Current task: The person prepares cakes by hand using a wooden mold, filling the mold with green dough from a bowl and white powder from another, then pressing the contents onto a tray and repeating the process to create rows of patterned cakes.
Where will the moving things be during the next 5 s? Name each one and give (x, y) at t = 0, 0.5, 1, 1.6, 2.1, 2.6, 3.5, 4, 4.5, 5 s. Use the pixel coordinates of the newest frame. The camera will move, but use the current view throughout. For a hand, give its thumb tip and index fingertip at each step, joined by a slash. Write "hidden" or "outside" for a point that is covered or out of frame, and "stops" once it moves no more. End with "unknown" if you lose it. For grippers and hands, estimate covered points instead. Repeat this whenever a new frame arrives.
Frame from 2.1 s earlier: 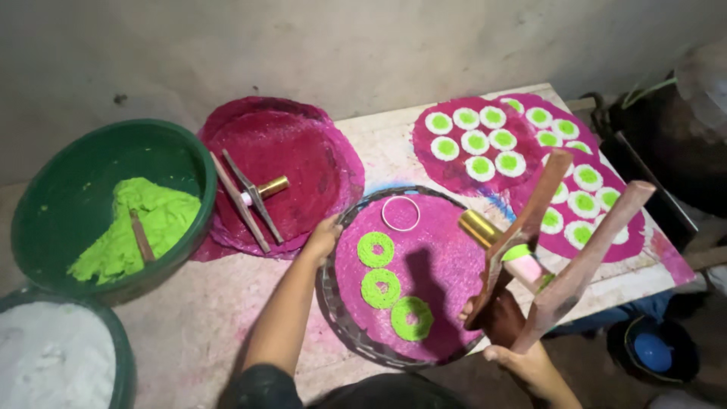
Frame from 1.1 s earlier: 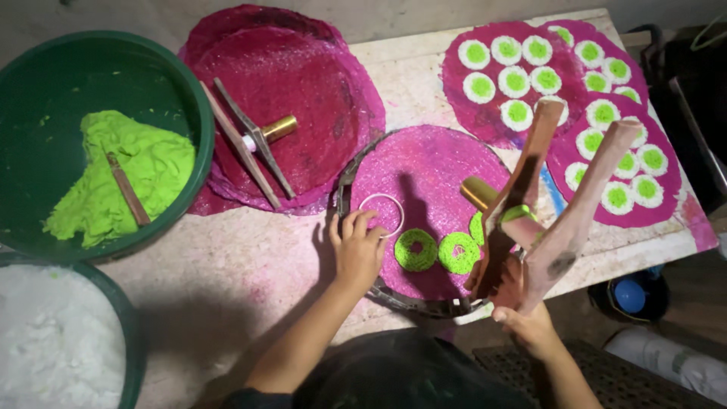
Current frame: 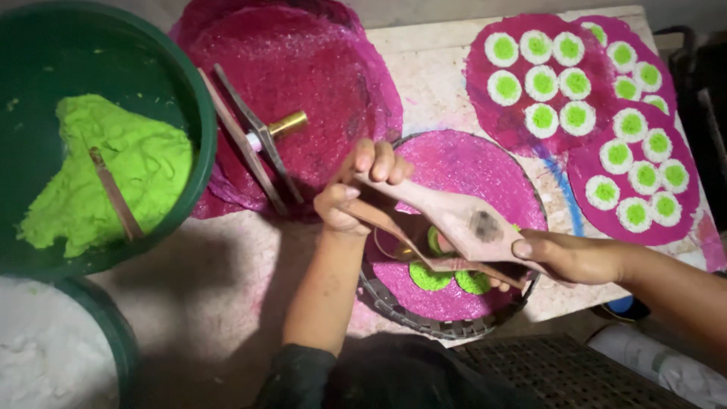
wooden dough press with brass nozzle: (454, 231) (423, 222) (427, 219) (417, 221) (537, 226) (542, 223) (423, 180) (413, 167) (487, 150) (613, 196)
thin white ring mold: (396, 239) (396, 239) (396, 239) (396, 239) (407, 234) (420, 187) (411, 187) stops
left hand: (348, 193)/(359, 165) (316, 172)/(337, 165) (328, 174)/(349, 167) (330, 161)/(349, 161) (403, 263)/(405, 196) (424, 212)/(414, 152) (320, 130)/(344, 139) (313, 108)/(338, 122) (403, 126)/(419, 125) (439, 172)/(435, 169)
right hand: (517, 242)/(503, 251) (460, 234)/(467, 265) (458, 232)/(476, 268) (454, 238)/(463, 270) (600, 270)/(542, 270) (598, 265)/(547, 269) (450, 184)/(474, 223) (439, 179)/(442, 182) (527, 170)/(523, 184) (642, 242)/(575, 233)

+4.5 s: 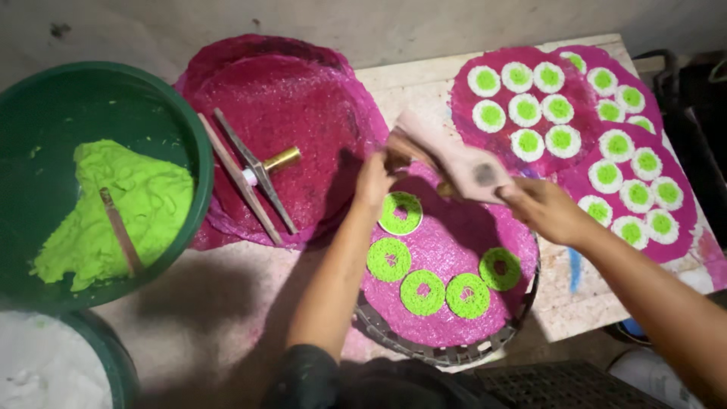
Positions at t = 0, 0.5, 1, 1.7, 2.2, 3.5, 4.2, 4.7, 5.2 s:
wooden dough press with brass nozzle: (468, 170) (594, 208) (633, 238) (655, 263) (655, 267) outside outside outside outside
thin white ring mold: (400, 212) (400, 212) (400, 212) (400, 212) (414, 198) (421, 220) stops
flat wooden dough stick: (120, 231) (120, 231) (120, 231) (120, 231) (120, 231) (120, 231) (120, 231) (112, 199) (78, 213)
left hand: (386, 153)/(403, 150) (427, 194)/(423, 191) (407, 196)/(411, 187) (423, 192)/(424, 187) (428, 224)/(410, 174) outside outside outside outside
right hand: (505, 187)/(507, 201) (626, 252)/(563, 246) (661, 290)/(592, 278) (676, 319)/(609, 287) (672, 321)/(605, 294) outside (122, 396)/(107, 366) (83, 200)/(93, 179) (52, 131)/(65, 126)

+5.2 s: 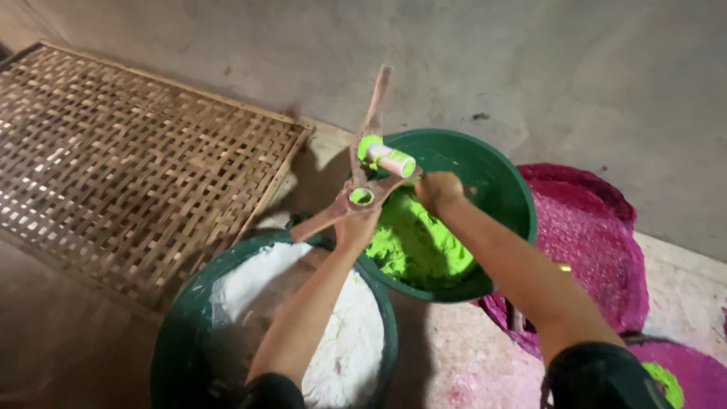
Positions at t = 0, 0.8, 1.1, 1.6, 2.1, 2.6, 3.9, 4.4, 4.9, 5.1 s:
wooden dough press with brass nozzle: (366, 180) (363, 185) (414, 208) (423, 232) (406, 201) (396, 190) (416, 230) (410, 225) (544, 295) (580, 402)
flat wooden dough stick: (441, 255) (432, 259) (453, 241) (450, 248) (445, 252) (505, 227) (446, 241) (441, 233) (432, 199) (432, 199)
left hand: (379, 196)/(375, 189) (384, 199)/(378, 191) (424, 241)/(417, 216) (429, 255)/(425, 230) (425, 224)/(417, 198) (402, 225)/(403, 213) (427, 256)/(425, 239) (411, 235)/(410, 222) (475, 340)/(501, 321) outside/(524, 379)
right hand: (426, 190)/(429, 189) (438, 266)/(437, 259) (489, 260)/(481, 269) (490, 274)/(483, 265) (476, 280)/(467, 263) (532, 267)/(523, 249) (497, 277)/(489, 265) (485, 271)/(480, 258) (648, 288)/(598, 211) outside/(696, 347)

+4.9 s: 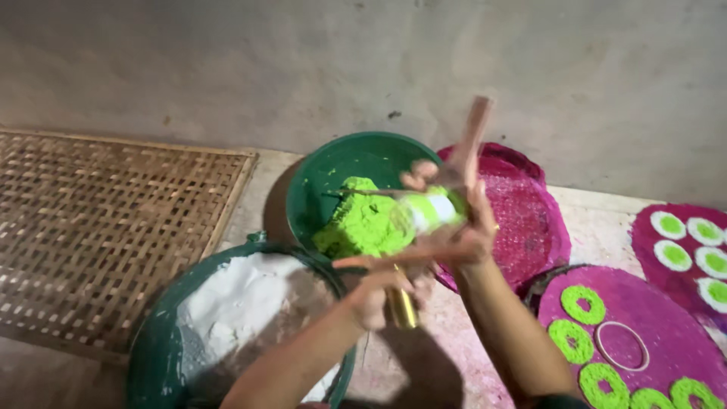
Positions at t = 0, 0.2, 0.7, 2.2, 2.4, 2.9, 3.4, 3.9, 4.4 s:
wooden dough press with brass nozzle: (437, 227) (470, 298) outside (392, 268) (400, 214) (504, 224) outside (704, 342) (702, 341)
left hand: (401, 283)/(422, 264) (438, 333)/(442, 303) outside (364, 202)/(349, 194) (356, 181)/(322, 174) (422, 200)/(432, 168) (677, 300)/(693, 288) (606, 266)/(620, 269) (611, 268)/(622, 272)
right hand: (483, 192)/(453, 149) (548, 272)/(522, 227) outside (421, 320)/(417, 281) (409, 269)/(405, 270) (569, 285)/(514, 286) outside outside outside

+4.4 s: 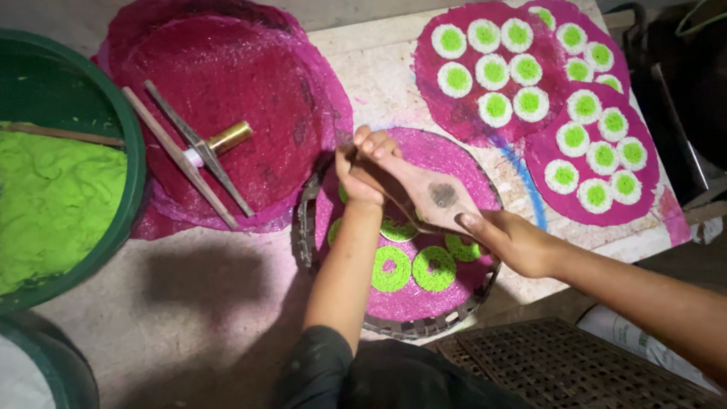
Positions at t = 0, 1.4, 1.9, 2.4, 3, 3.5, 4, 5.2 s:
wooden dough press with brass nozzle: (432, 198) (638, 260) (653, 259) (636, 256) (649, 274) (629, 286) (516, 230) (471, 183)
thin white ring mold: (398, 220) (398, 220) (398, 220) (398, 220) (420, 208) (455, 191) (467, 203) (467, 203)
left hand: (343, 144)/(355, 145) (437, 211)/(432, 206) (68, 171)/(83, 169) (348, 220)/(328, 171) (431, 238)/(419, 176) (455, 222)/(452, 207) (434, 129)/(493, 128) (390, 114)/(408, 131)
right hand: (464, 215)/(478, 246) (683, 326)/(590, 288) (694, 331)/(595, 276) (670, 328)/(579, 276) (679, 339)/(597, 287) (653, 344)/(587, 296) (549, 242)/(525, 275) (501, 203)/(500, 216)

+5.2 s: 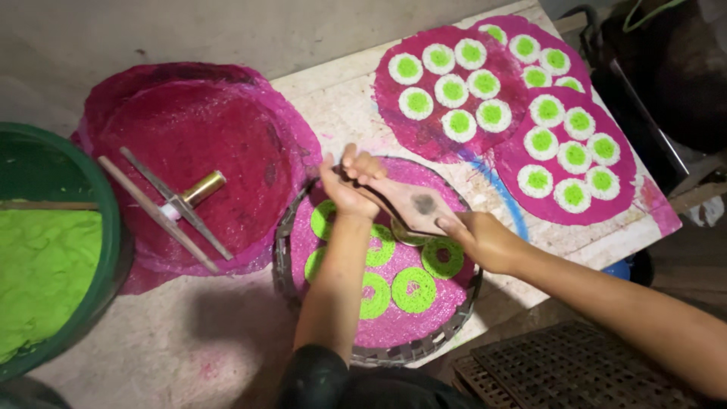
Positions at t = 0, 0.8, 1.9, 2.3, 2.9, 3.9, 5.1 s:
wooden dough press with brass nozzle: (415, 207) (580, 245) outside outside outside outside outside
thin white ring mold: (412, 226) (405, 211) (366, 185) stops
left hand: (330, 154)/(348, 167) (402, 241)/(397, 173) outside outside outside outside outside
right hand: (443, 221)/(452, 234) (624, 292)/(562, 289) outside outside (86, 374)/(92, 372) (174, 292)/(179, 283) outside

